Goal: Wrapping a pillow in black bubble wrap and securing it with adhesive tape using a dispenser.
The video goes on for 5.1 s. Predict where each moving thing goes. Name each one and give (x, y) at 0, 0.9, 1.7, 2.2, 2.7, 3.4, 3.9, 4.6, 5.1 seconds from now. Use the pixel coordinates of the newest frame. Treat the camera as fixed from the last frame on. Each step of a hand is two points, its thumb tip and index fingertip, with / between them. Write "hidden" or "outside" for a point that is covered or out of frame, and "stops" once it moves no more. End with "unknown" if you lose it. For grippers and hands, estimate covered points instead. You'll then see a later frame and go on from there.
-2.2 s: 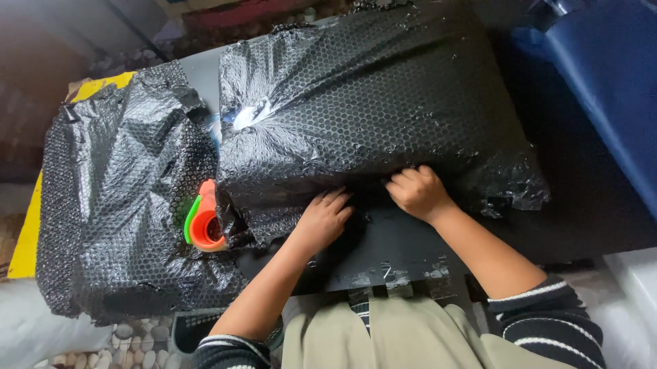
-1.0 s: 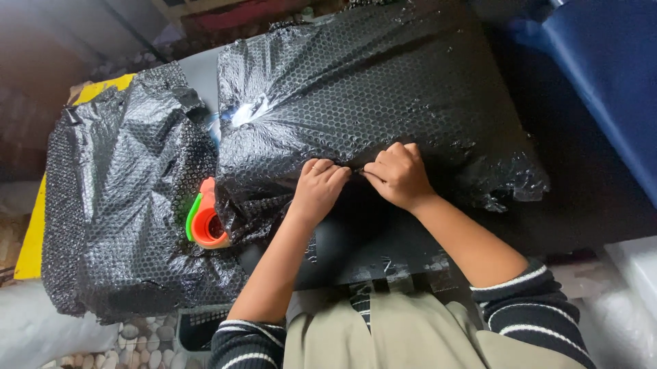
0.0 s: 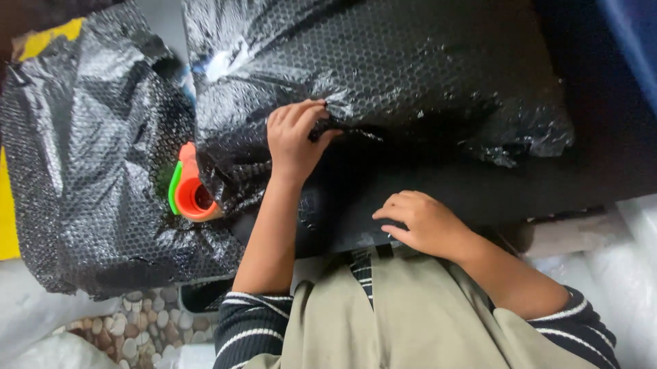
pillow wrapped in black bubble wrap: (370, 67) (369, 69) (373, 51) (380, 50) (377, 53) (418, 46) (408, 46) (409, 42) (401, 50)
strip of clear tape: (364, 241) (356, 233) (353, 130) (351, 128) (424, 121) stops
left hand: (339, 125)/(325, 114) (338, 128)/(323, 115) (338, 130)/(323, 116) (340, 136)/(324, 116) (221, 133)/(193, 118) (263, 212)/(260, 197) (321, 217)/(306, 198) (293, 187)/(296, 178) (278, 168)/(272, 170)
right hand: (385, 226)/(380, 217) (365, 226)/(361, 228) (366, 137)/(363, 136) (355, 122)/(354, 119) (436, 112)/(440, 112) (330, 205)/(325, 206) (333, 192)/(340, 200) (310, 162)/(310, 167) (316, 179)/(319, 167)

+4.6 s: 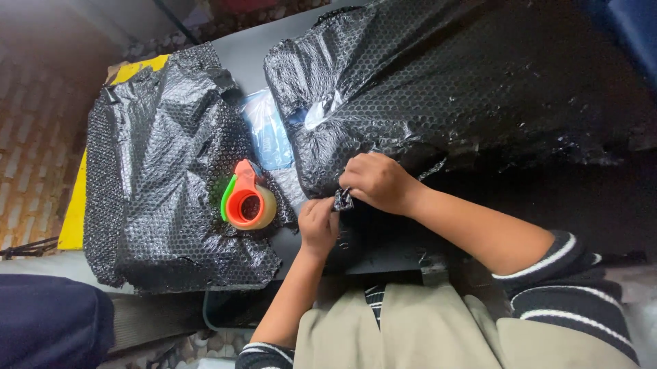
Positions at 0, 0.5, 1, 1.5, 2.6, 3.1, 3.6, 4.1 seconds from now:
pillow wrapped in black bubble wrap: (450, 84) (444, 89) (439, 100) (439, 100) (437, 94) (441, 90) stops
strip of clear tape: (434, 270) (434, 270) (434, 270) (436, 273) (432, 221) (344, 183) (335, 186) (330, 186)
left hand: (333, 206)/(336, 197) (322, 186)/(317, 187) (319, 187)/(322, 192) (322, 188)/(322, 187) (321, 183)/(324, 182) (326, 186)/(325, 182) stops
right hand: (352, 183)/(352, 185) (360, 195)/(364, 185) (457, 250)/(451, 236) (452, 280)/(444, 263) (442, 215)/(441, 207) (358, 181)/(357, 171) (343, 189)/(343, 193) (332, 190)/(326, 182)

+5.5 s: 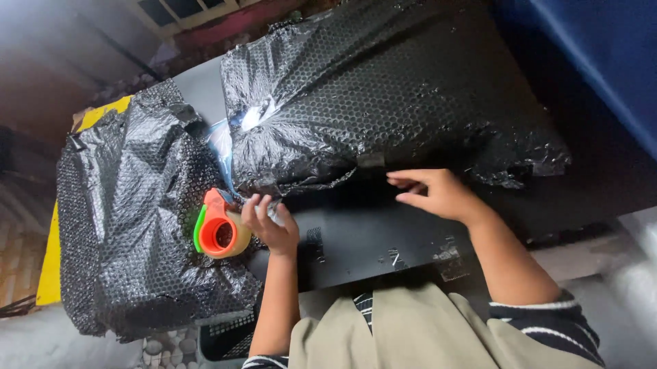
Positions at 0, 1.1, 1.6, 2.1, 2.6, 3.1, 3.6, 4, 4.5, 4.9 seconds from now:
pillow wrapped in black bubble wrap: (380, 94) (360, 99) (362, 97) (363, 98) (364, 97) (362, 100) (359, 107) (360, 104) (362, 105) (368, 101)
strip of clear tape: (450, 262) (450, 262) (450, 262) (450, 262) (450, 262) (450, 262) (451, 249) (447, 242) (443, 215) (451, 187)
left hand: (282, 205)/(269, 196) (428, 206)/(450, 193) (429, 205)/(430, 205) (441, 196)/(446, 191) (436, 193)/(444, 188) (441, 208)/(443, 196) (447, 265)/(446, 264) (441, 252)/(432, 251) (433, 223)/(436, 225) (443, 195)/(444, 199)
right hand: (399, 195)/(394, 174) (476, 217)/(498, 207) (451, 211)/(448, 181) (456, 192)/(445, 188) (467, 185)/(481, 185) (462, 173)/(467, 172) (466, 169)/(468, 169) (464, 170)/(469, 171) stops

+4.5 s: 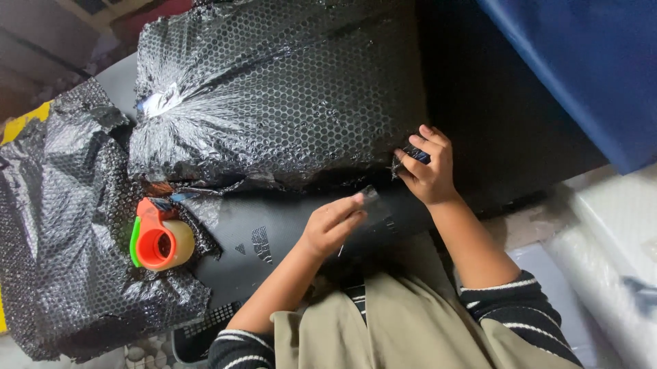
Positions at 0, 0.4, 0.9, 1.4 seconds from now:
strip of clear tape: (373, 203) (379, 174) (381, 171) hidden
left hand: (362, 213)/(365, 214) (371, 182)/(372, 186) (360, 186)/(367, 171) (376, 170)/(375, 172)
right hand: (394, 156)/(396, 153) (393, 157)/(396, 152) (395, 159)/(396, 153) (392, 178)/(398, 154)

